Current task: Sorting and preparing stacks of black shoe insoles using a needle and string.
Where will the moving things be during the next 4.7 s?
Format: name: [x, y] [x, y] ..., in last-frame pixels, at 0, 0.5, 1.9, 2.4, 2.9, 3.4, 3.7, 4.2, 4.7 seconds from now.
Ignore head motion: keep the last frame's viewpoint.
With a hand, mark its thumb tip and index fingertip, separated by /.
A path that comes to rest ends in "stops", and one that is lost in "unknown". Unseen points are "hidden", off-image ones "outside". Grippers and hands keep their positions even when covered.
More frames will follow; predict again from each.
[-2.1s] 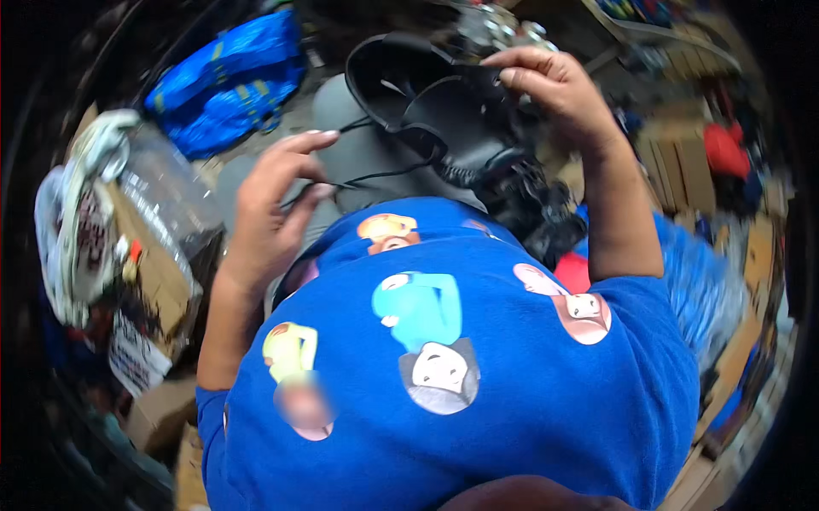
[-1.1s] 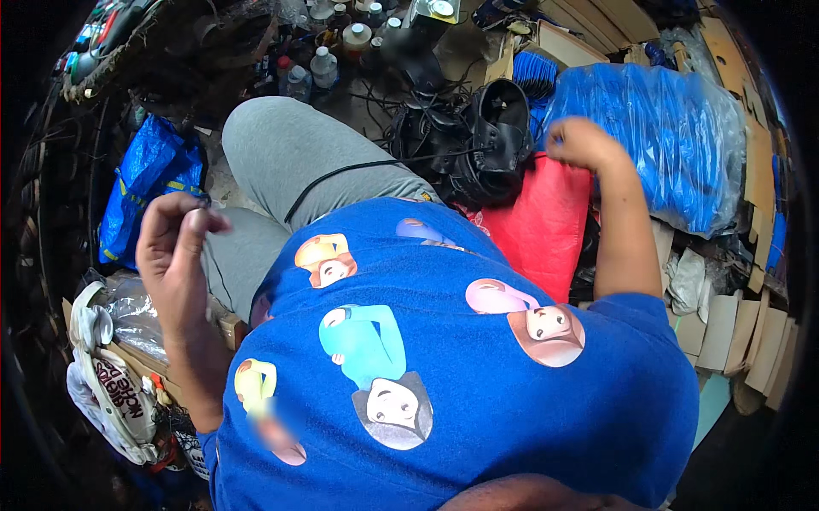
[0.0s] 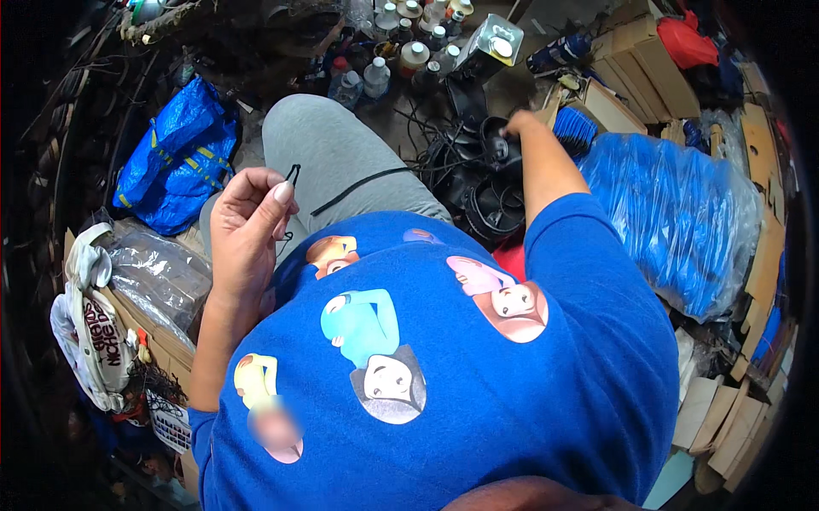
thin black string: [289, 183] [301, 172] [219, 146] [176, 232] [129, 226] [133, 215] [152, 222] [175, 219] [176, 221]
black leather shoe upper: [499, 143] [527, 168] hidden hidden hidden hidden hidden hidden hidden
left hand: [283, 188]/[283, 186] [294, 177]/[294, 178] [216, 155]/[227, 140] [163, 214]/[157, 186] [137, 220]/[138, 227] [141, 214]/[137, 192] [150, 219]/[138, 214] [171, 222]/[169, 211] [174, 227]/[169, 212]
right hand: [499, 138]/[510, 124] [540, 153]/[522, 139] [240, 133]/[228, 128] [173, 209]/[175, 211] [149, 207]/[146, 200] [146, 195]/[146, 193] [159, 188]/[167, 185] [189, 206]/[196, 193] [182, 199]/[188, 202]

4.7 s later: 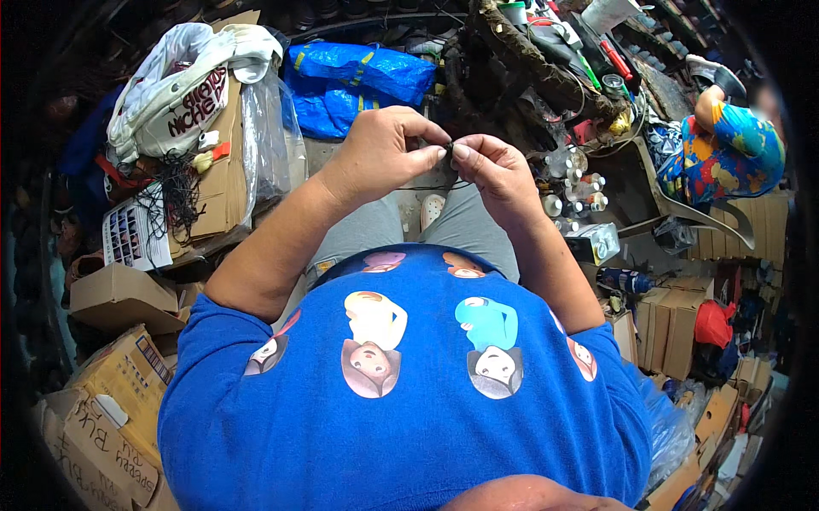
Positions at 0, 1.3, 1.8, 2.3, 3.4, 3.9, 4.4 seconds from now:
thin black string: [450, 153] [154, 189] hidden hidden hidden hidden hidden
black leather shoe upper: hidden hidden hidden [553, 262] [551, 261] [628, 354] [515, 468]
left hand: [436, 151]/[443, 140] [130, 181]/[122, 183] [156, 168]/[151, 151] [279, 94]/[281, 76] [329, 125]/[330, 120] [450, 155]/[452, 150] [465, 163]/[464, 159]
right hand: [462, 149]/[451, 152] [204, 140]/[191, 120] [593, 202]/[586, 197] [587, 298]/[585, 301] [553, 261]/[553, 263] [647, 372]/[644, 356] [497, 434]/[495, 428]

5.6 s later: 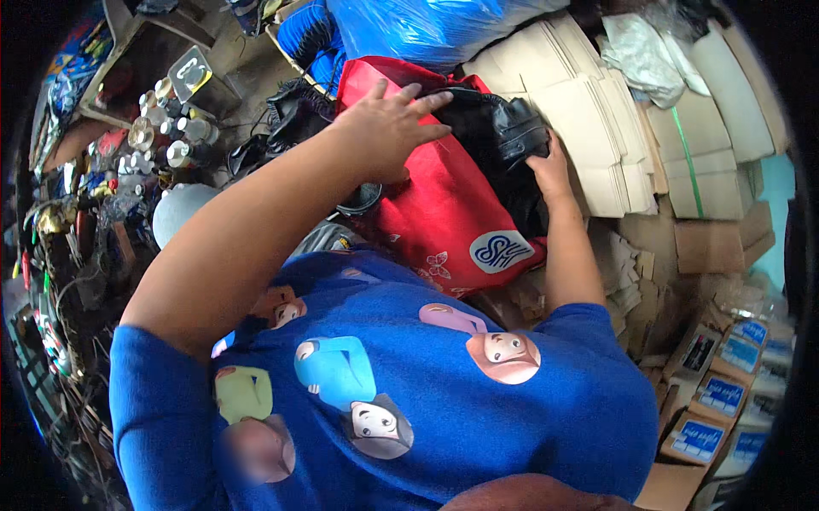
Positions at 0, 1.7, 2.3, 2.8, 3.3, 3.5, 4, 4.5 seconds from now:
black leather shoe upper: [514, 130] [482, 132] [482, 132] [482, 132] [502, 185] [502, 161] [505, 134] hidden
red tote bag: [448, 185] [441, 209] [435, 182] [433, 178] [459, 212] [459, 197] [427, 195] [351, 226]
left hand: [407, 173]/[449, 124] [369, 243]/[372, 238] [366, 233]/[370, 226] [370, 231]/[375, 225] [382, 248]/[396, 239] [367, 247]/[380, 240] [371, 236]/[382, 228] [197, 278]/[192, 261]
right hand: [525, 155]/[541, 126] [556, 179]/[546, 166] [528, 182]/[527, 178] [510, 143]/[516, 144] [596, 173]/[596, 177] [562, 152]/[570, 152] [557, 88]/[553, 77] [312, 161]/[238, 135]

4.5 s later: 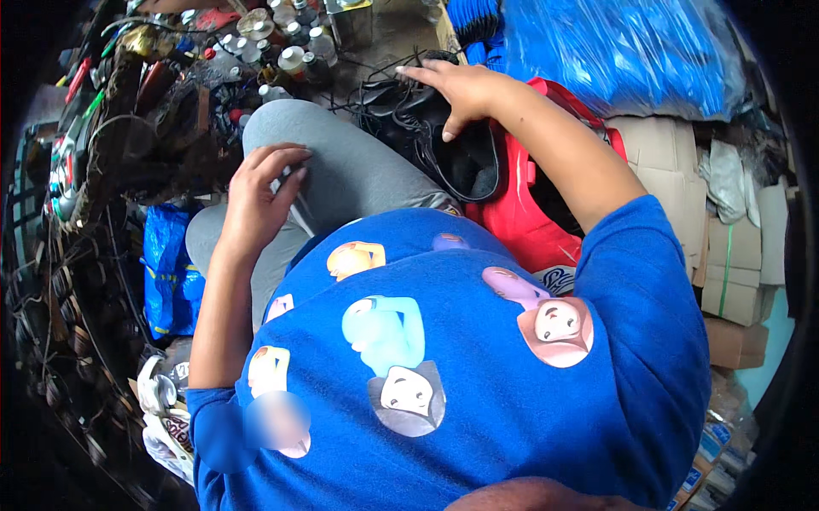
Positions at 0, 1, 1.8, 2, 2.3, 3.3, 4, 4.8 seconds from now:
black leather shoe upper: hidden hidden [439, 139] [439, 139] [436, 117] [606, 134] [579, 206] [602, 187]
black leather shoe upper: [466, 153] [459, 126] [628, 222] [648, 224] [648, 224] [648, 224] [648, 224] hidden
red tote bag: [544, 192] [544, 192] [544, 192] [544, 192] [544, 192] [544, 192] [532, 198] [532, 206]
left hand: [300, 177]/[306, 156] [222, 211]/[219, 197] [221, 205]/[220, 195] [217, 226]/[214, 217] [216, 261]/[212, 255] [225, 186]/[223, 179] [495, 223]/[505, 208] [525, 247]/[526, 236]
right hand: [457, 129]/[400, 68] [438, 178]/[446, 155] [644, 206]/[663, 184] [441, 129]/[454, 80] [410, 131]/[427, 86] unknown

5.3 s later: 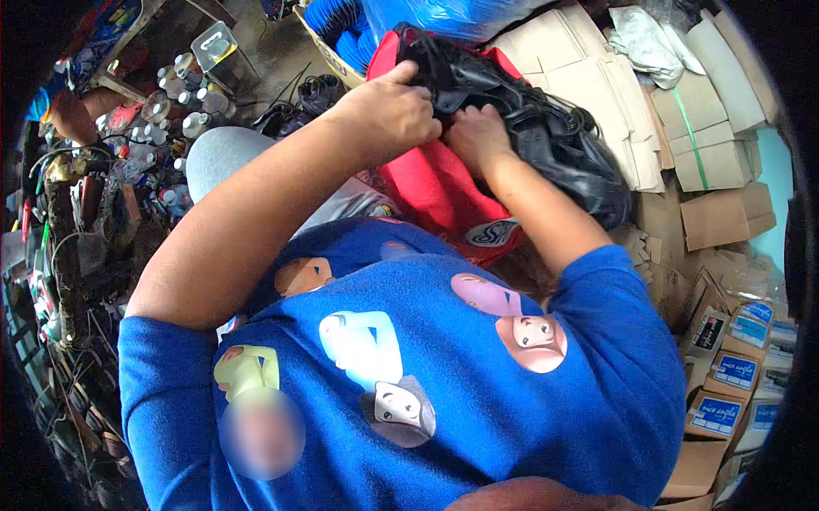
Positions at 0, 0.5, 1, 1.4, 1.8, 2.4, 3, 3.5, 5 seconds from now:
red tote bag: [442, 166] [412, 108] [412, 108] [412, 108] [412, 108] [449, 174] [432, 166] [404, 154] [404, 154]
bunch of black shoe uppers: [301, 109] [301, 109] [301, 109] [305, 137] [285, 111] [621, 45] [514, 116] [475, 142] [475, 142]
black leather shoe upper: hidden hidden hidden hidden hidden hidden [260, 145] [260, 145] [250, 28]
left hand: [412, 133]/[411, 133] [186, 140]/[187, 129] [175, 203]/[169, 183] [163, 227]/[157, 212] [161, 201]/[156, 183] [416, 162]/[460, 131] [417, 148]/[425, 144] [168, 191]/[165, 170] [237, 163]/[226, 144]
right hand: [458, 142]/[462, 143] [306, 39]/[298, 30] [308, 153]/[323, 95] [324, 143]/[334, 101] [297, 110]/[303, 86] unknown

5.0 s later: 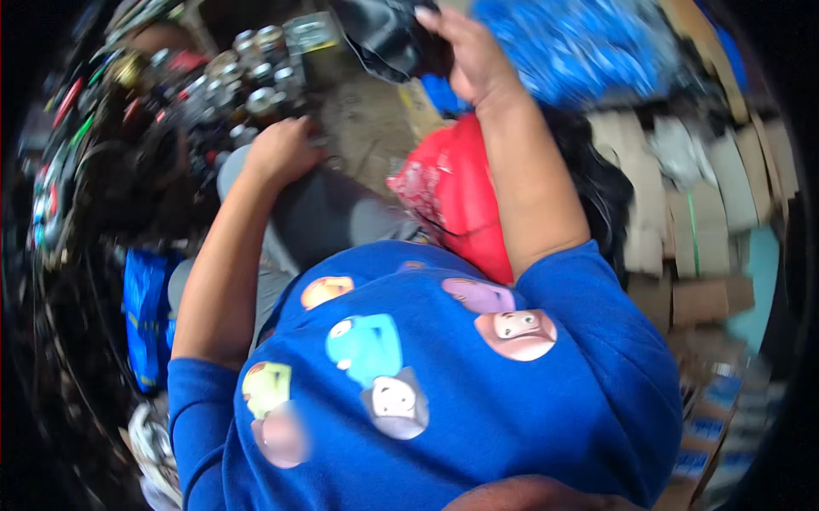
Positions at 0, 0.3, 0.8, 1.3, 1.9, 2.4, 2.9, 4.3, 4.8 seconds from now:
black leather shoe upper: [394, 36] [687, 139] [588, 153] hidden hidden hidden hidden hidden hidden
black leather shoe upper: hidden hidden hidden [302, 184] [322, 193] [341, 71] [545, 199] hidden hidden
left hand: [319, 153]/[311, 131] [334, 151]/[315, 147] [314, 161]/[300, 156] [211, 353]/[203, 341] [222, 362]/[211, 353] [214, 239]/[209, 229] [327, 154]/[334, 132] [269, 224]/[259, 208] [217, 409]/[207, 409]
right hand: [422, 17]/[413, 8] [692, 128]/[697, 101] [631, 67]/[646, 41] [334, 185]/[339, 178] [328, 182]/[335, 178] [362, 37]/[359, 31] [660, 165]/[667, 151] unknown

